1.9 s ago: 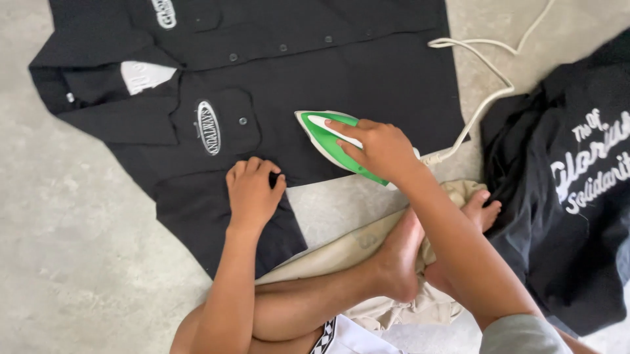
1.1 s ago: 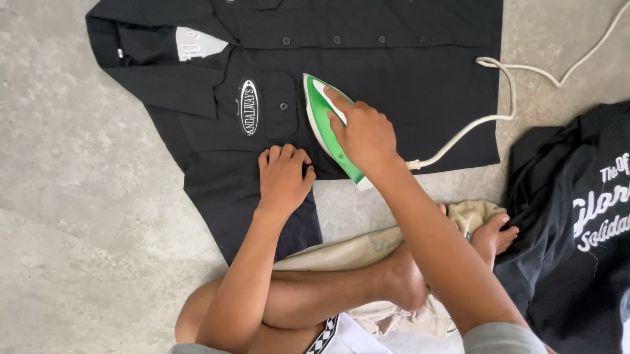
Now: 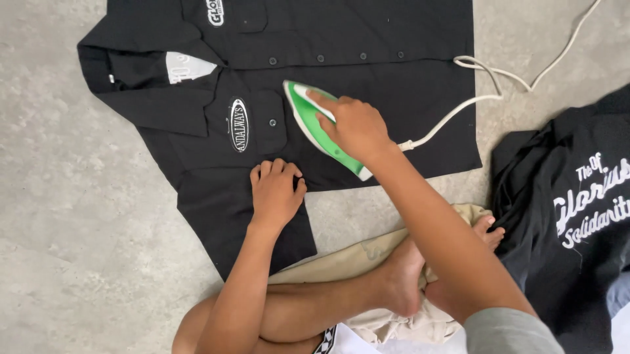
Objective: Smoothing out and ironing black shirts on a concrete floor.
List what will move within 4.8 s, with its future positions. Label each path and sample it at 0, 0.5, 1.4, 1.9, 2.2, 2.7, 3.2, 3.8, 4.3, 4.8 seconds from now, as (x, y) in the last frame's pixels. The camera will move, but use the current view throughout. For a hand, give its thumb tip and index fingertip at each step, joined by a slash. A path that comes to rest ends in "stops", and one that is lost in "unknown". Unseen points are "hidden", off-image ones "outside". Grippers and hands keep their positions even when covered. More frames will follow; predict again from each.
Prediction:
green and white clothes iron: (330, 132) (332, 134) (383, 164) (351, 182) (383, 174) (398, 174) (443, 152) (411, 141) (405, 156) (381, 180)
left hand: (300, 182)/(297, 180) (297, 180)/(295, 180) (301, 182)/(299, 183) (303, 182)/(301, 182) (302, 182)/(300, 181) (304, 182)/(302, 180) (304, 181)/(303, 176) (305, 182)/(302, 180) (315, 181)/(308, 182) (292, 214)/(295, 202)
right hand: (321, 117)/(316, 100) (322, 122)/(318, 106) (382, 153)/(377, 134) (345, 176)/(342, 158) (380, 166)/(379, 146) (397, 163)/(396, 141) (452, 135)/(455, 111) (410, 134)/(409, 117) (397, 149)/(404, 129) (376, 176)/(379, 155)

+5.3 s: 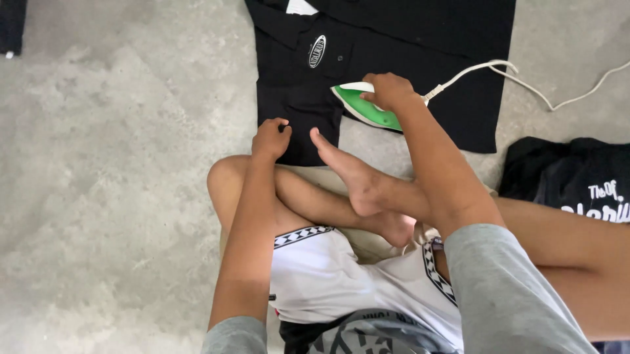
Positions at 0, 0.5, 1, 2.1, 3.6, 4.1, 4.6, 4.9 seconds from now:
green and white clothes iron: (374, 105) (365, 89) (353, 91) (352, 82) (358, 94) (335, 50) (296, 46) (310, 43)
left hand: (287, 129)/(286, 126) (292, 97)/(290, 98) (305, 107)/(307, 91) (315, 105)/(313, 89) (317, 103)/(311, 92) (323, 99)/(314, 89) (326, 94)/(315, 97) (327, 94)/(315, 97)
right hand: (365, 100)/(365, 86) (355, 82)/(352, 68) (344, 84)/(339, 73) (347, 74)/(344, 60) (352, 87)/(356, 74) (324, 32)/(330, 20) (288, 30)/(287, 18) (299, 23)/(300, 15)

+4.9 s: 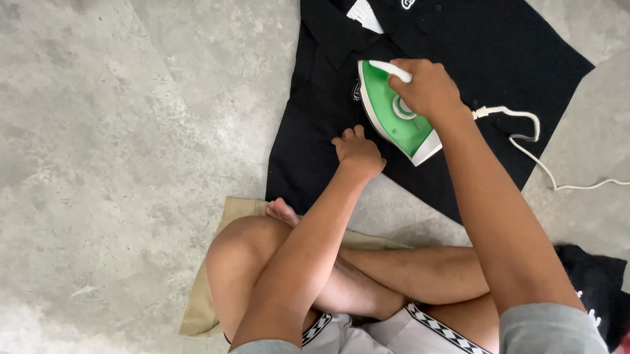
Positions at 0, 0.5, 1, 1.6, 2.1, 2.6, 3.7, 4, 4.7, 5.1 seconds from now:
green and white clothes iron: (397, 110) (368, 91) (356, 64) (342, 54) (341, 52) (340, 67) (400, 95) (417, 102) (480, 165) (488, 185)
left hand: (382, 160)/(363, 153) (377, 160)/(361, 151) (370, 159)/(358, 149) (369, 157)/(356, 146) (368, 158)/(355, 150) (370, 159)/(356, 149) (377, 162)/(357, 156) (377, 162)/(358, 154) (380, 166)/(362, 155) (380, 169)/(362, 157)
right hand: (396, 82)/(396, 66) (368, 63)/(372, 43) (353, 36)/(377, 39) (336, 24)/(366, 26) (337, 22)/(368, 24) (329, 53)/(354, 44) (397, 62)/(417, 74) (415, 74)/(435, 84) (482, 145)/(498, 157) (488, 170)/(504, 179)

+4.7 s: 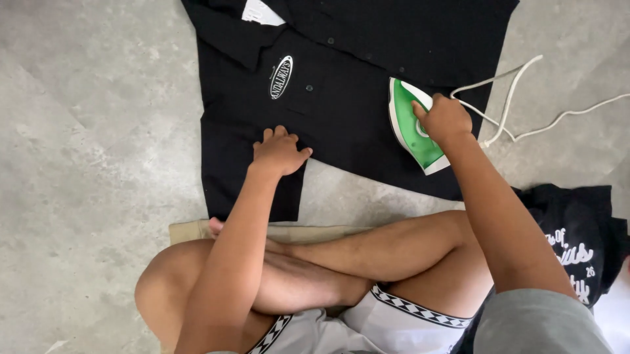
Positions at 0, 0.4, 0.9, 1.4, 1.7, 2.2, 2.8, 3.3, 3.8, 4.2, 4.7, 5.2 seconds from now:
green and white clothes iron: (417, 125) (432, 143) (418, 155) (393, 163) (380, 165) (392, 170) (382, 167) (366, 148) (372, 142) (368, 139) (343, 106) (283, 71)
left hand: (307, 150)/(293, 141) (310, 152)/(294, 144) (308, 153)/(295, 142) (302, 155)/(293, 147) (302, 155)/(292, 148) (302, 154)/(293, 146) (303, 152)/(292, 147) (305, 153)/(294, 145) (306, 152)/(295, 142) (309, 154)/(294, 133) (298, 165)/(294, 133) (305, 154)/(299, 126)
right hand: (412, 104)/(435, 112) (427, 128)/(449, 133) (407, 157)/(422, 147) (381, 168)/(394, 156) (368, 163)/(380, 156) (379, 168)/(394, 166) (372, 168)/(386, 160) (357, 141)/(378, 138) (361, 128)/(382, 131) (358, 128)/(381, 127) (336, 89)/(351, 86) (273, 53)/(288, 42)

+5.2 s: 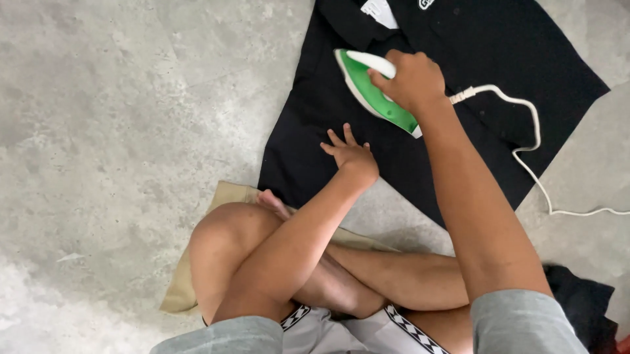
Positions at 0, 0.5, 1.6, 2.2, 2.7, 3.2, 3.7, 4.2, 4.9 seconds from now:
green and white clothes iron: (379, 90) (360, 62) (393, 116) (460, 217) (427, 206) (441, 215) (440, 213) (421, 191) (461, 228)
left hand: (365, 172)/(365, 144) (365, 170)/(365, 143) (365, 171)/(370, 141) (365, 177)/(365, 143) (359, 176)/(364, 158) (360, 179)/(364, 159) (358, 183)/(366, 158) (361, 184)/(370, 158) (369, 184)/(372, 161)
right hand: (378, 72)/(393, 66) (354, 41)/(380, 37) (390, 98)/(409, 95) (451, 207)/(465, 204) (419, 199)/(422, 183) (435, 208)/(439, 196) (434, 204)/(440, 196) (415, 183)/(423, 176) (455, 222)/(464, 215)

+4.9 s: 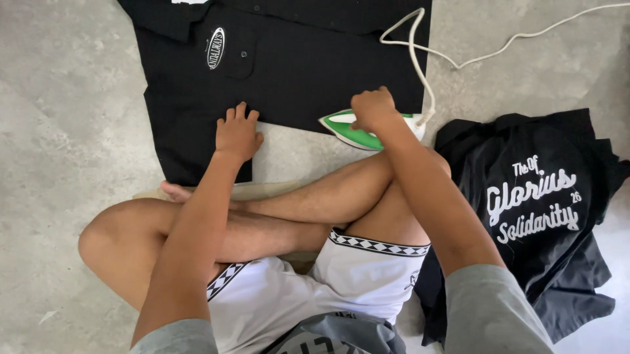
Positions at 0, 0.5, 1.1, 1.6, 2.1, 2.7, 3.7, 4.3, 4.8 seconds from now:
green and white clothes iron: (366, 130) (388, 121) (405, 100) (406, 77) (392, 85) (397, 87) (365, 97) (258, 101) (225, 82)
left hand: (259, 135)/(253, 116) (277, 125)/(260, 111) (315, 126)/(303, 111) (316, 127)/(304, 112) (315, 131)/(304, 114) (318, 134)/(306, 119) (308, 131)/(296, 113) (165, 72)/(167, 67) (151, 26)/(155, 13)
right hand: (356, 127)/(363, 117) (375, 118)/(381, 108) (402, 100)/(405, 93) (404, 77)/(401, 61) (389, 90)/(383, 77) (393, 90)/(388, 76) (365, 99)/(358, 83) (258, 97)/(254, 78) (221, 70)/(223, 55)

